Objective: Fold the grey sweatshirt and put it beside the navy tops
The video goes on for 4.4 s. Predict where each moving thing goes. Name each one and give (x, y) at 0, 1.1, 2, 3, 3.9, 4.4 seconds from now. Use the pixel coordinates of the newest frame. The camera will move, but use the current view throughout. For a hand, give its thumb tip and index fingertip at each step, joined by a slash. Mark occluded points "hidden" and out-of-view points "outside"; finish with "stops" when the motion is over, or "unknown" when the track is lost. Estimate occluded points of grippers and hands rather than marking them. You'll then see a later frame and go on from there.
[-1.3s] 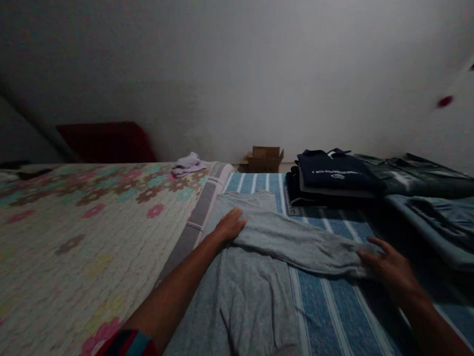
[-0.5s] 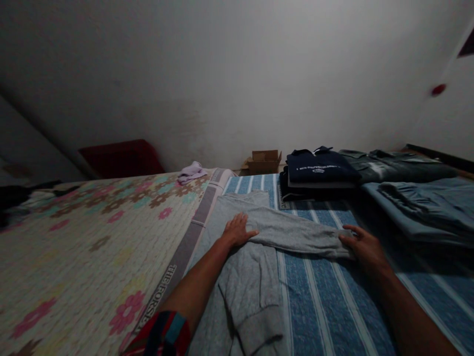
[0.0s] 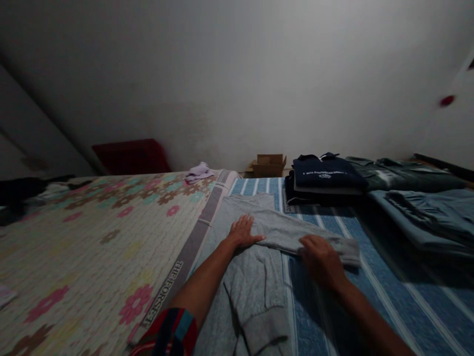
grey sweatshirt: (250, 259) (253, 251) (254, 249) (256, 248) (252, 255) (252, 253)
left hand: (265, 237)/(252, 217) (274, 230)/(263, 218) (275, 230)/(264, 218) (281, 219)/(271, 210) (283, 222)/(273, 213) (254, 218)/(252, 211)
right hand: (307, 249)/(298, 242) (284, 251)/(277, 251) (281, 233)/(287, 222) (291, 235)/(300, 223) (309, 243)/(318, 240) (332, 239)/(340, 247)

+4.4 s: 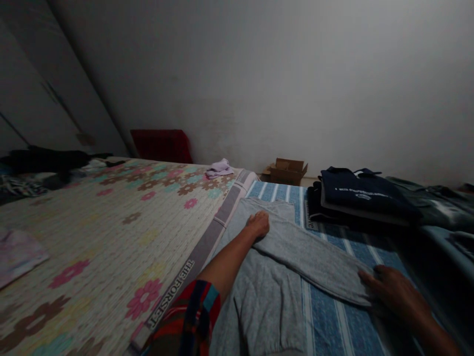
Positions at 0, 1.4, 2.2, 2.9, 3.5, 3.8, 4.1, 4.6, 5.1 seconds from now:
grey sweatshirt: (265, 265) (265, 264) (265, 274) (267, 289) (259, 289) (255, 283) (256, 281) (254, 278) (255, 283)
left hand: (271, 226)/(270, 218) (270, 224)/(268, 216) (267, 216)/(266, 211) (268, 216)/(267, 214) (257, 227)/(259, 218) (240, 262)/(240, 259) (233, 301)/(224, 302) (224, 297)/(226, 300) (217, 311)/(221, 303)
right hand: (363, 272)/(371, 284) (262, 307)/(265, 308) (224, 355)/(215, 346) (245, 289)/(244, 284) (260, 274)/(261, 276) (264, 237)/(259, 238) (264, 217)/(258, 218) (262, 216)/(266, 212) (269, 212)/(268, 212)

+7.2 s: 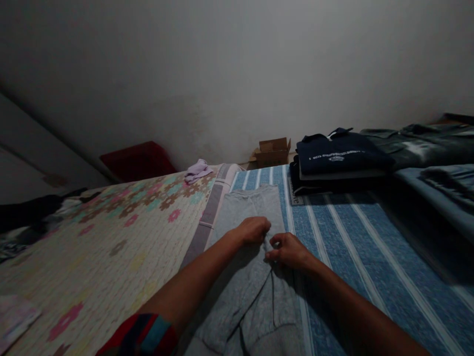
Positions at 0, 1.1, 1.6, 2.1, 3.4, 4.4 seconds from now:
grey sweatshirt: (248, 269) (250, 265) (252, 268) (250, 264) (250, 300) (244, 316)
left hand: (260, 238)/(265, 237) (253, 230)/(261, 226) (260, 233)/(259, 222) (260, 221)/(256, 212) (210, 334)/(209, 321) (200, 347)/(201, 331)
right hand: (267, 256)/(268, 248) (259, 251)/(269, 251) (272, 251)/(278, 256) (263, 262)/(258, 258) (265, 270)/(265, 262) outside/(221, 349)

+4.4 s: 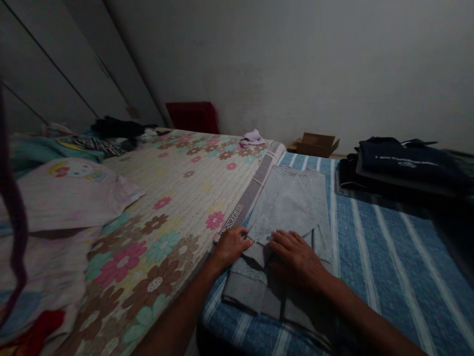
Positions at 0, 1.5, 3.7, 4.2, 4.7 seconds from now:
grey sweatshirt: (285, 237) (288, 232) (293, 216) (301, 223) (314, 234)
left hand: (252, 242)/(249, 236) (228, 284)/(266, 270) (253, 262)/(270, 258) unknown
right hand: (275, 264)/(268, 247) (282, 308)/(272, 295) (330, 269)/(320, 276) unknown

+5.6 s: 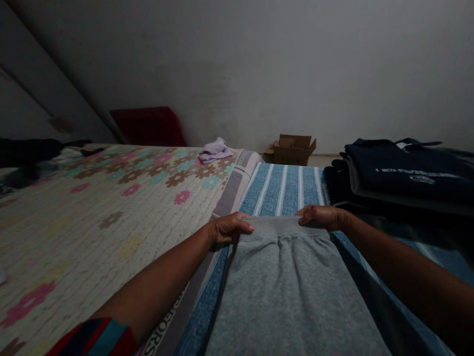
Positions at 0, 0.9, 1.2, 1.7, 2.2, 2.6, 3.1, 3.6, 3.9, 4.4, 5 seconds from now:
grey sweatshirt: (290, 287) (291, 303) (296, 308) (296, 312) (294, 314) (295, 309) (295, 309) (293, 302) stops
left hand: (254, 233)/(261, 228) (238, 258)/(234, 256) (232, 322)/(228, 321) outside/(248, 328) outside/(255, 314) outside/(257, 309) outside/(261, 317) (251, 347)/(251, 310) (250, 340)/(248, 311) (243, 328)/(241, 323) (242, 264)/(238, 275)
right hand: (302, 225)/(298, 228) (343, 234)/(340, 238) (397, 340)/(365, 299) (365, 338)/(349, 317) (366, 344)/(342, 301) (359, 328)/(339, 290) (360, 328)/(342, 287) (355, 319)/(345, 284) (360, 333)/(346, 282) (353, 318)/(348, 283) (345, 272)/(339, 276)

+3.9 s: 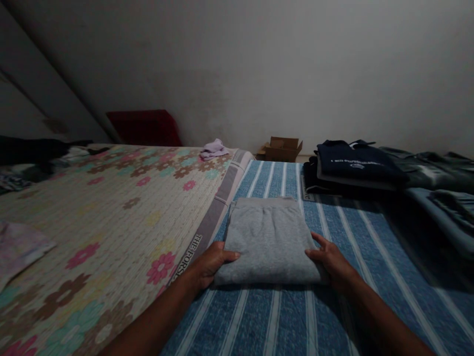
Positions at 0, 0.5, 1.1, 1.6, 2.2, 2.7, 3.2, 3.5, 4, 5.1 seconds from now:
left hand: (242, 258)/(241, 250) (238, 255)/(236, 256) (237, 224)/(234, 232) (232, 227)/(229, 231) (235, 218)/(232, 221) (232, 223)/(229, 224) (233, 224)/(229, 225) (233, 228)/(230, 226) (235, 230)/(235, 224) (260, 243)/(259, 228)
right hand: (305, 250)/(305, 233) (305, 248)/(309, 236) (305, 227)/(302, 231) (300, 225)/(302, 231) (298, 217)/(302, 224) (300, 218)/(301, 224) (298, 217)/(300, 224) (299, 217)/(301, 223) (271, 264)/(271, 244) (264, 290)/(264, 253)

